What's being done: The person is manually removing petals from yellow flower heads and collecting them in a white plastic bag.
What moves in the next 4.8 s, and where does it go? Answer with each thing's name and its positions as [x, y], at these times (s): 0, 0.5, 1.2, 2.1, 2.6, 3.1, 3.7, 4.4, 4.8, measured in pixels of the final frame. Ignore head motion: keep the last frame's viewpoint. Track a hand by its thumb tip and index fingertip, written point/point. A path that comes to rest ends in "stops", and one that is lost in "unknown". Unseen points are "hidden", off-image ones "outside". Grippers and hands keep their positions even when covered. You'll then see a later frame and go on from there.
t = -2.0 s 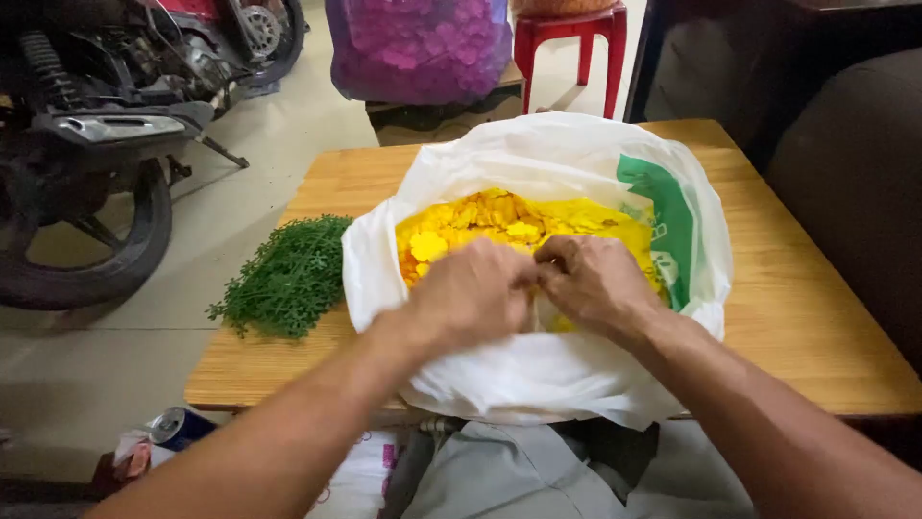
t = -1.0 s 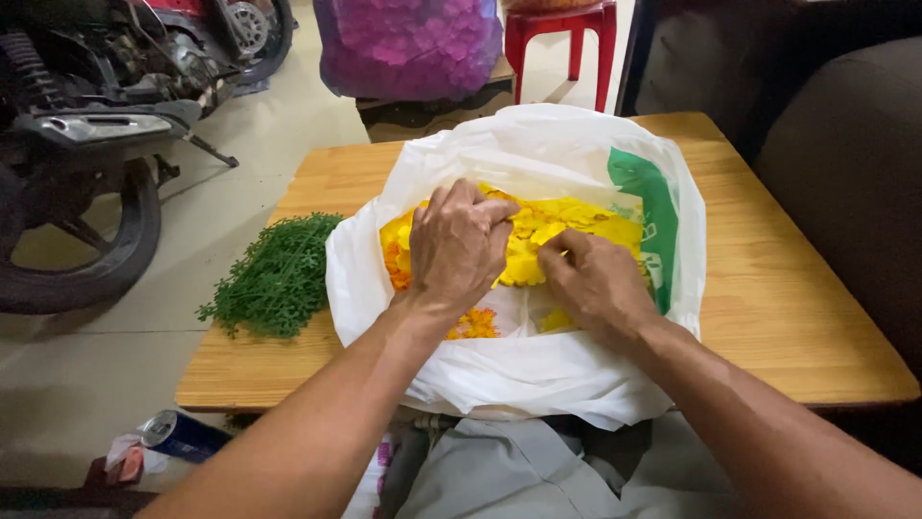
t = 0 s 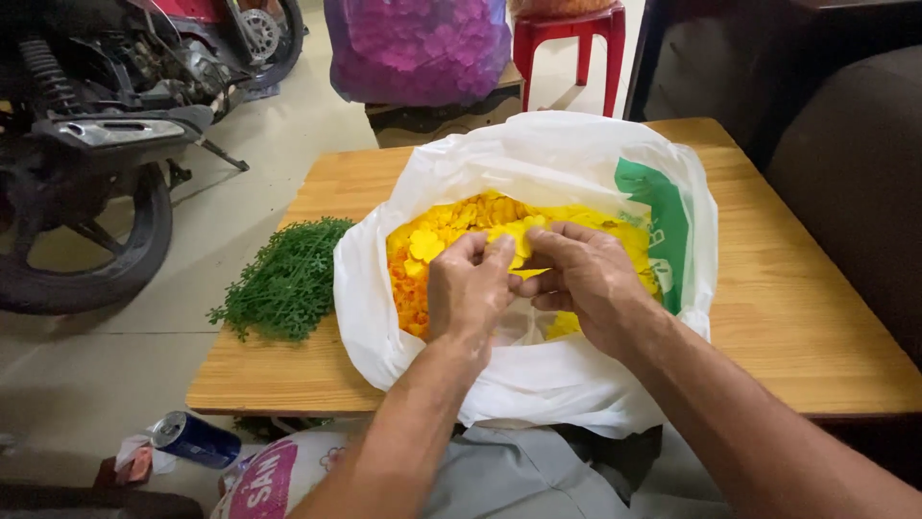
stack of yellow fabric flower petals: [516, 239] [476, 252] [474, 260] [483, 273] [485, 273] [494, 275] [520, 281] [539, 291] [542, 295]
left hand: [509, 242]/[508, 242] [492, 259]/[507, 270] [468, 266]/[482, 272] [473, 264]/[490, 274] [474, 268]/[489, 277] [484, 272]/[493, 279] [495, 262]/[525, 291] [492, 242]/[517, 272] [475, 211]/[471, 210]
right hand: [530, 226]/[523, 238] [597, 243]/[611, 228] [597, 251]/[601, 237] [546, 239]/[552, 239] [524, 239]/[521, 233] [522, 282]/[516, 280] [539, 269]/[539, 300] [552, 282]/[550, 292] [553, 282]/[550, 294]

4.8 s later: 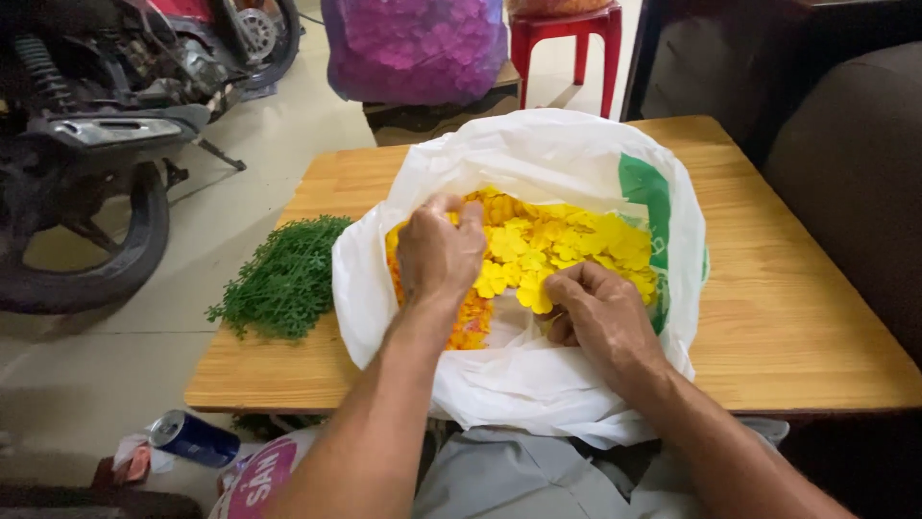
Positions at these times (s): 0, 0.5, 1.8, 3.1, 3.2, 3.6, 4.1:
left hand: [470, 208]/[466, 208] [516, 271]/[517, 295] [427, 240]/[428, 230] [491, 305]/[482, 294] [502, 294]/[495, 290] [505, 288]/[504, 287] [530, 284]/[529, 310]

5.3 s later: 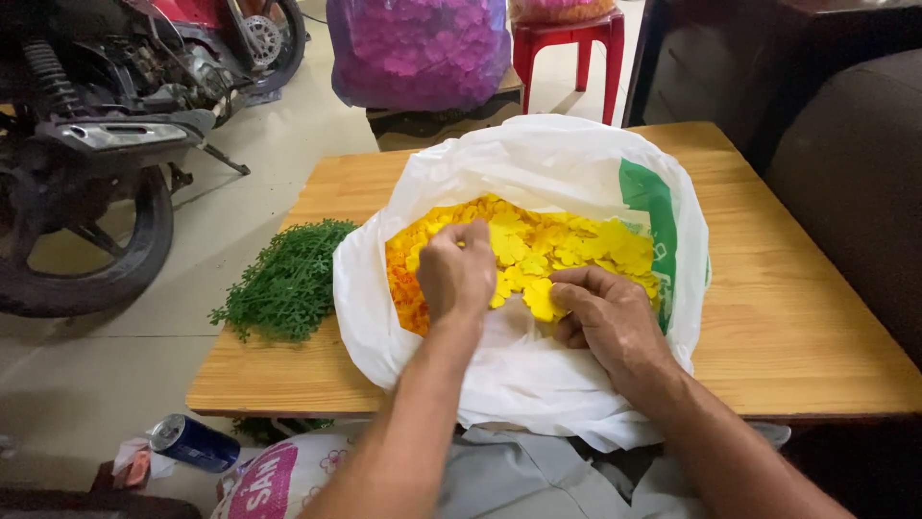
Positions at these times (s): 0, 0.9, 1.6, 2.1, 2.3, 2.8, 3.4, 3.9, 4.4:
left hand: [477, 224]/[475, 234] [492, 236]/[502, 253] [502, 272]/[514, 297] [491, 214]/[480, 222] [559, 291]/[536, 300] [499, 262]/[514, 290] [505, 258]/[495, 259] [534, 273]/[526, 302] [508, 258]/[522, 290]
right hand: [553, 289]/[552, 280] [548, 289]/[550, 282] [544, 291]/[544, 286] [553, 288]/[553, 284] [555, 285]/[553, 281] [548, 293]/[549, 283] [550, 291]/[551, 280] [547, 300]/[550, 285] [560, 268]/[542, 285]

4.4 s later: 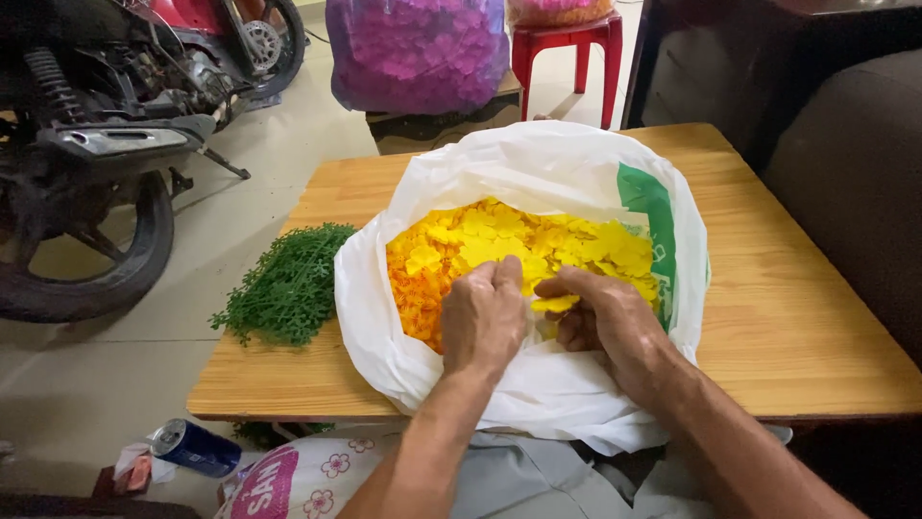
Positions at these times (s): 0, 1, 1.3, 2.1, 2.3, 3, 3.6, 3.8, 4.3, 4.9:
stack of yellow fabric flower petals: [553, 301] [548, 295] [553, 301] [553, 272] [566, 295] [569, 299] [571, 294] [573, 293] [581, 301] [578, 293]
white plastic bag of petals: [523, 285] [523, 285] [523, 285] [559, 282] stops
left hand: [505, 261]/[520, 292] [477, 233]/[479, 244] [490, 236]/[493, 240] [523, 241]/[535, 273] [556, 268]/[549, 296] [544, 262]/[548, 293] [517, 239]/[529, 275] [499, 219]/[501, 223] [580, 284]/[569, 298] [520, 235]/[527, 261]
right hand: [557, 270]/[540, 288] [545, 285]/[553, 306] [555, 289]/[564, 311] [551, 259]/[557, 278] [557, 286]/[564, 298] [566, 290]/[572, 308] [569, 283]/[572, 304] stops

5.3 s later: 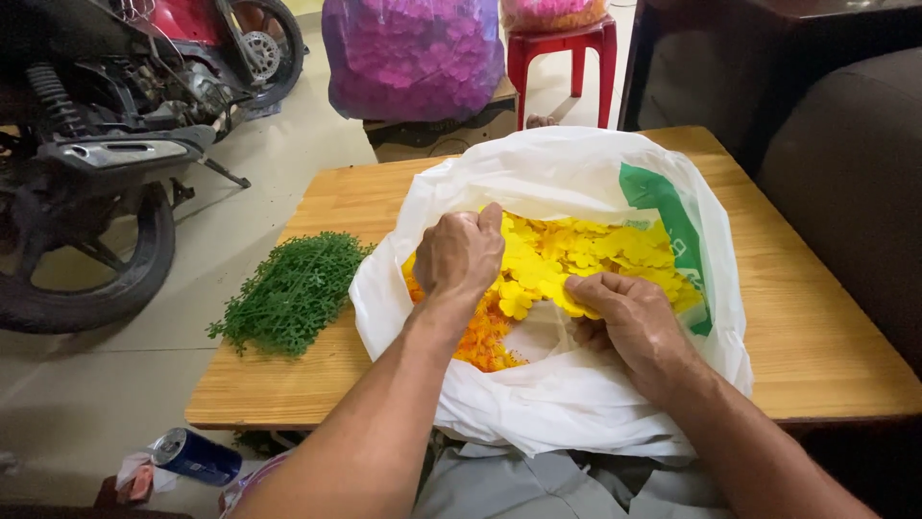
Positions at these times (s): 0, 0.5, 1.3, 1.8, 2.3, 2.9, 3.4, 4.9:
left hand: [499, 219]/[493, 246] [552, 237]/[526, 252] [499, 239]/[495, 250] [562, 268]/[553, 284] [518, 232]/[527, 277] [501, 203]/[490, 243] [563, 255]/[547, 265] [527, 244]/[525, 277]
right hand: [568, 281]/[569, 304] [569, 281]/[571, 302] [570, 283]/[567, 300] [572, 279]/[565, 300] [569, 282]/[567, 305] [569, 280]/[566, 300] [573, 277]/[568, 299] [566, 300]/[562, 283]

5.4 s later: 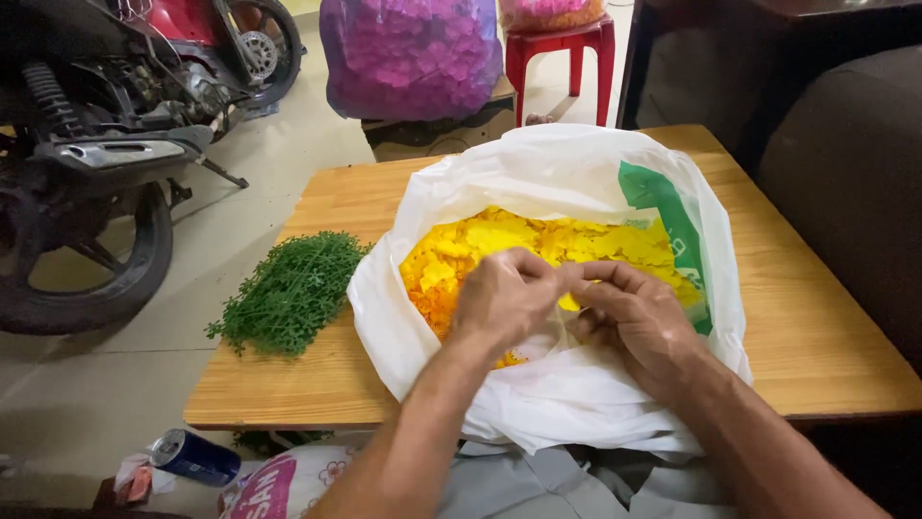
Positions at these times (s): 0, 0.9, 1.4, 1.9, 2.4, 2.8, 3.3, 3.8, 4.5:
left hand: [579, 263]/[556, 280] [520, 217]/[511, 227] [525, 250]/[529, 283] [493, 193]/[493, 229] [494, 216]/[483, 236] [488, 207]/[480, 199] [500, 208]/[494, 215] [511, 229]/[509, 231] [571, 270]/[545, 264]

